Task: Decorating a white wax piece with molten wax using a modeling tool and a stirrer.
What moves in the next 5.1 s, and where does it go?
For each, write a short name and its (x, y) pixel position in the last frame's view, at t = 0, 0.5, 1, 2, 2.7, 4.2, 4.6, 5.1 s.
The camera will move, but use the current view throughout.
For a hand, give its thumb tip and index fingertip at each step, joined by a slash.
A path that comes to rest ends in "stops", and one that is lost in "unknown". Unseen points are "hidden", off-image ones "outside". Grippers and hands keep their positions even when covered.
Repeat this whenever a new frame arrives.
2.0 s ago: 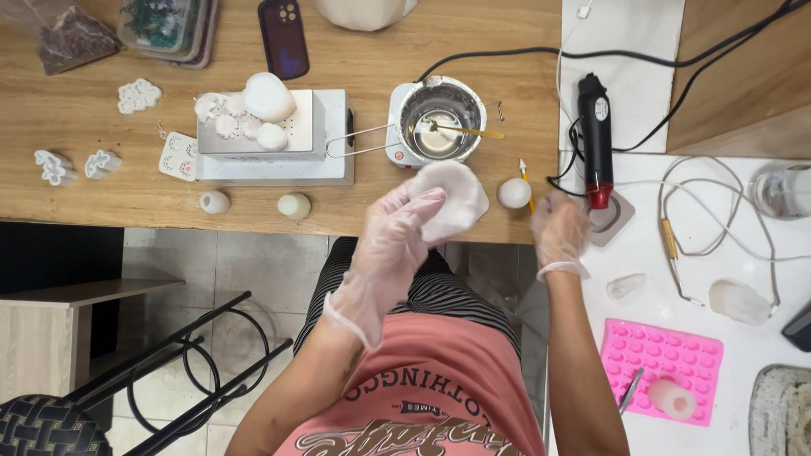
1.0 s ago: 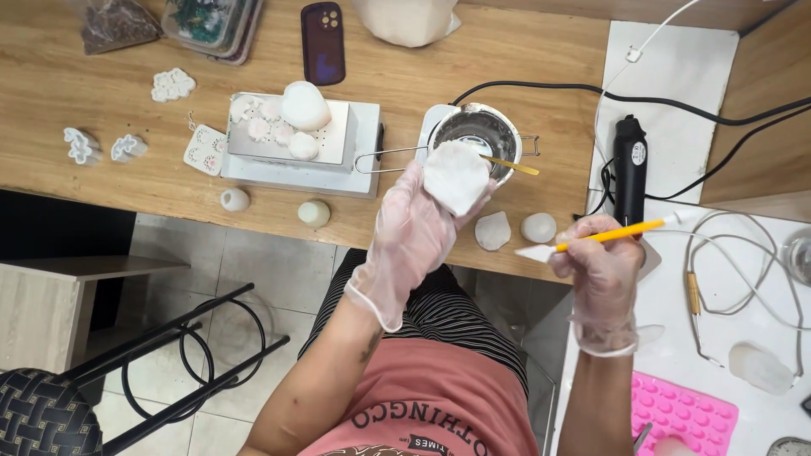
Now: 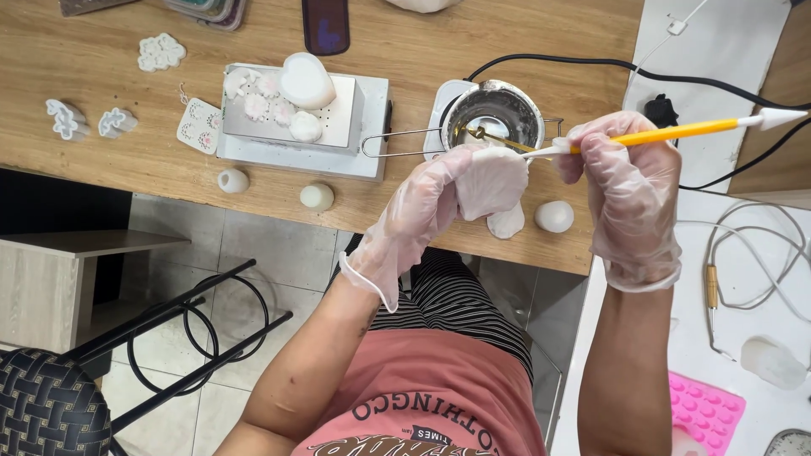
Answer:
white silicone petal mold: (489, 182) (492, 176) (492, 176) (493, 176) (492, 172) (494, 165) (492, 160) (492, 153)
yellow modeling tool with white tips: (665, 134) (658, 130) (643, 127) (638, 134) (628, 135) (632, 142) (626, 149) (619, 168)
thin veined white wax petal: (490, 180) (493, 173) (493, 174) (495, 174) (494, 170) (495, 162) (493, 156) (493, 150)
left hand: (468, 151)/(506, 154) (465, 142)/(506, 147) (462, 142)/(502, 150) (463, 144)/(497, 150) (463, 140)/(500, 145) (462, 133)/(499, 136) (462, 134)/(497, 133) (455, 135)/(491, 129)
right hand: (594, 138)/(582, 149) (593, 133)/(581, 146) (587, 132)/(580, 141) (584, 135)/(578, 146) (575, 142)/(570, 151) (588, 144)/(583, 153) (579, 147)/(572, 157) (573, 159)/(568, 166)

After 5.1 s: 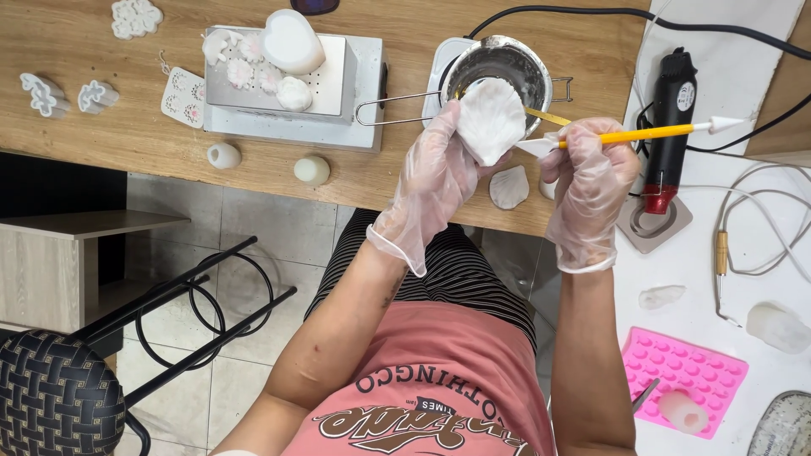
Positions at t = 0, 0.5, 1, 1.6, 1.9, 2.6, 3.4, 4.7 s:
yellow modeling tool with white tips: (631, 136) (606, 148) (597, 155) (607, 166) (610, 165) (624, 151) (621, 140) (606, 159)
right hand: (581, 126)/(575, 134) (567, 135)/(559, 143) (560, 143)/(553, 149) (578, 145)/(566, 150) (582, 142)/(572, 147) (594, 129)/(583, 136) (577, 123)/(568, 129) (568, 140)/(558, 146)

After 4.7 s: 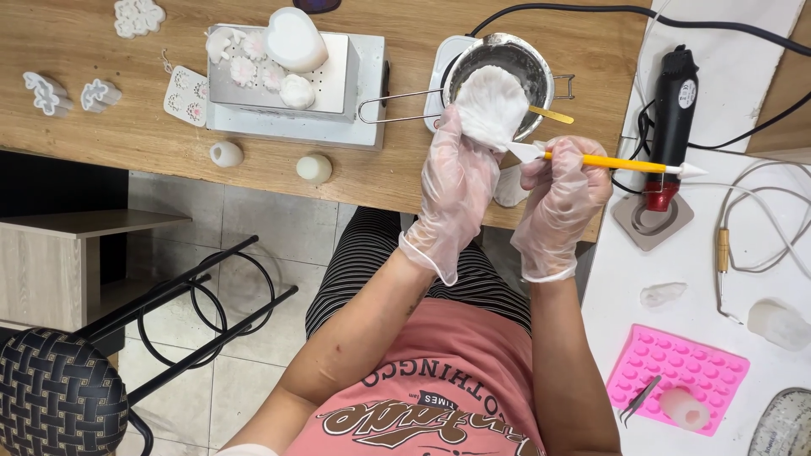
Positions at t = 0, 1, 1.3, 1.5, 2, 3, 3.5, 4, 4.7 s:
white silicone petal mold: (490, 108) (501, 101) (500, 99) (503, 98) (503, 97) (503, 95) (504, 96) (505, 94) (509, 111)
yellow modeling tool with white tips: (607, 161) (610, 179) (611, 183) (618, 184) (616, 182) (609, 178) (599, 178) (592, 177) (657, 126)
thin veined white wax petal: (492, 104) (502, 97) (502, 95) (504, 94) (504, 93) (505, 91) (505, 92) (507, 90) (510, 108)
left hand: (447, 107)/(480, 86) (462, 111)/(490, 96) (463, 113)/(493, 94) (466, 112)/(494, 92) (467, 113)/(491, 92) (469, 114)/(495, 90) (467, 115)/(503, 99) (470, 117)/(498, 101) (456, 104)/(500, 86)
right hand: (569, 142)/(559, 148) (578, 150)/(570, 152) (580, 153)/(571, 154) (589, 155)/(581, 154) (591, 153)/(579, 152) (584, 150)/(572, 149) (571, 149)/(562, 147) (563, 148)/(550, 149) (630, 123)/(594, 118)

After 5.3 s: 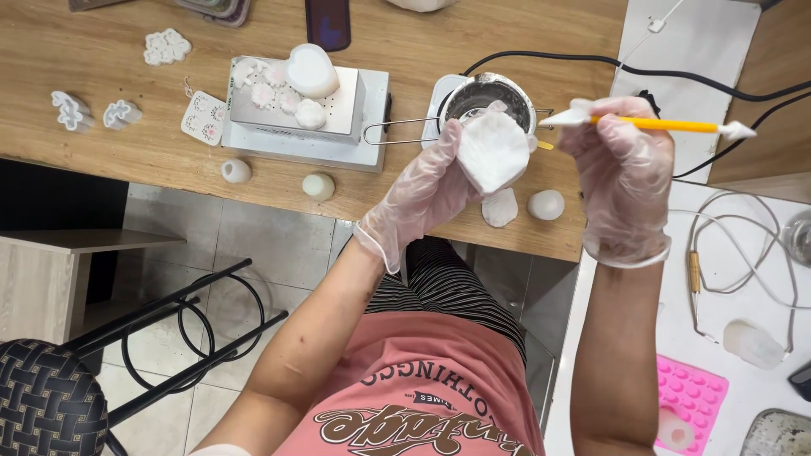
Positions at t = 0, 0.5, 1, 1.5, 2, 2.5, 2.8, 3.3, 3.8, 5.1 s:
white silicone petal mold: (493, 153) (489, 156) (489, 161) (485, 165) (477, 171) (474, 180) stops
yellow modeling tool with white tips: (649, 124) (634, 135) (629, 133) (622, 133) (608, 127) (593, 120) (582, 114) (583, 110) (584, 113) (584, 128)
thin veined white wax petal: (494, 151) (490, 154) (490, 159) (487, 162) (480, 169) (477, 178) (477, 186) stops
left hand: (452, 120)/(505, 109) (439, 113)/(506, 107) (440, 112)/(512, 111) (447, 103)/(521, 136) (466, 100)/(520, 147) (483, 113)/(518, 166) (489, 113)/(519, 172) (496, 103)/(516, 180) (498, 104)/(511, 194) (492, 101)/(518, 170)
right hand: (610, 120)/(601, 111) (585, 137)/(583, 128) (577, 138)/(577, 130) (556, 140)/(555, 132) (545, 140)/(540, 135) (537, 143)/(532, 134) (532, 144)/(527, 137) (530, 145)/(523, 141) (531, 146)/(526, 141) (532, 142)/(531, 136)

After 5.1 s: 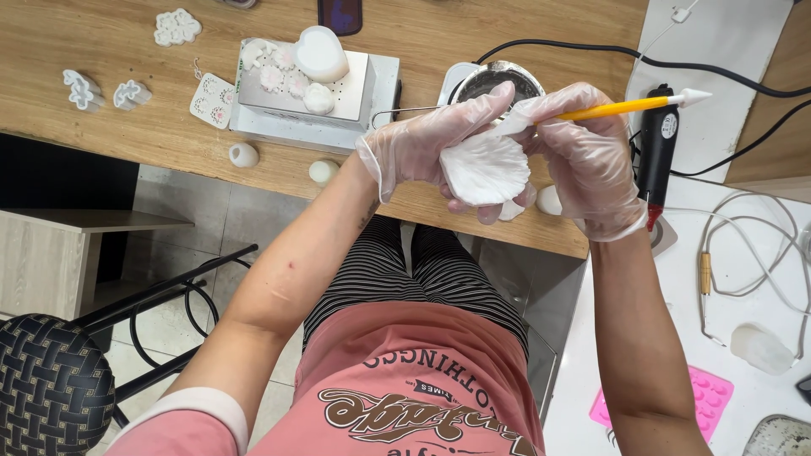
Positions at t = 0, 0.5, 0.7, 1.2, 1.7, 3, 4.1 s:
white silicone petal mold: (484, 170) (487, 179) (488, 185) (486, 186) (490, 183) (495, 170) (499, 163)
thin veined white wax petal: (487, 167) (489, 177) (491, 182) (489, 184) (492, 181) (497, 167) (502, 161)
left hand: (508, 79)/(532, 154) (511, 85)/(535, 163) (514, 90)/(535, 171) (508, 91)/(525, 181) (509, 89)/(521, 199) (482, 72)/(530, 186) (477, 73)/(539, 165)
right hand: (547, 125)/(547, 118) (542, 133)/(533, 125) (540, 140)/(529, 128) (548, 145)/(539, 142) (542, 153)/(538, 144) (563, 120)/(532, 118) (560, 116)/(564, 120)

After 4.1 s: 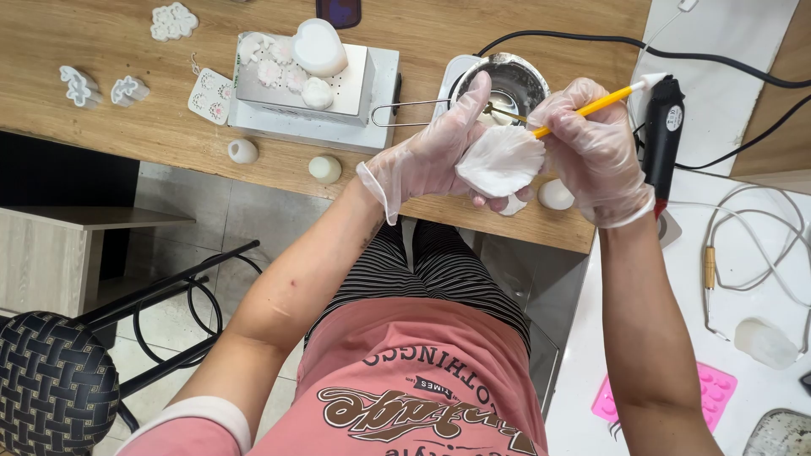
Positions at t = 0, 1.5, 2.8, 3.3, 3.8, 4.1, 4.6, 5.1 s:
white silicone petal mold: (499, 162) (501, 168) (497, 143) (441, 88) (388, 64) (252, 137) (192, 106) (173, 101)
yellow modeling tool with white tips: (589, 109) (590, 109) (633, 66) (493, 136) (484, 132) (493, 142) (480, 147) (450, 127)
thin veined white wax petal: (502, 160) (504, 165) (500, 138) (464, 93) (462, 107) (467, 116) (453, 123) (423, 103)
left hand: (477, 70)/(539, 164) (478, 74)/(538, 179) (444, 78)/(533, 110) (468, 92)/(459, 54) (363, 66)/(390, 25) (216, 130)/(245, 108) (186, 102)/(177, 103) (176, 85)/(148, 89)
right hand: (561, 114)/(565, 118) (569, 113)/(571, 129) (645, 33)/(603, 72) (497, 106)/(472, 96) (500, 109)/(476, 82) (507, 111)/(463, 91) (488, 117)/(455, 93) (451, 94)/(427, 73)

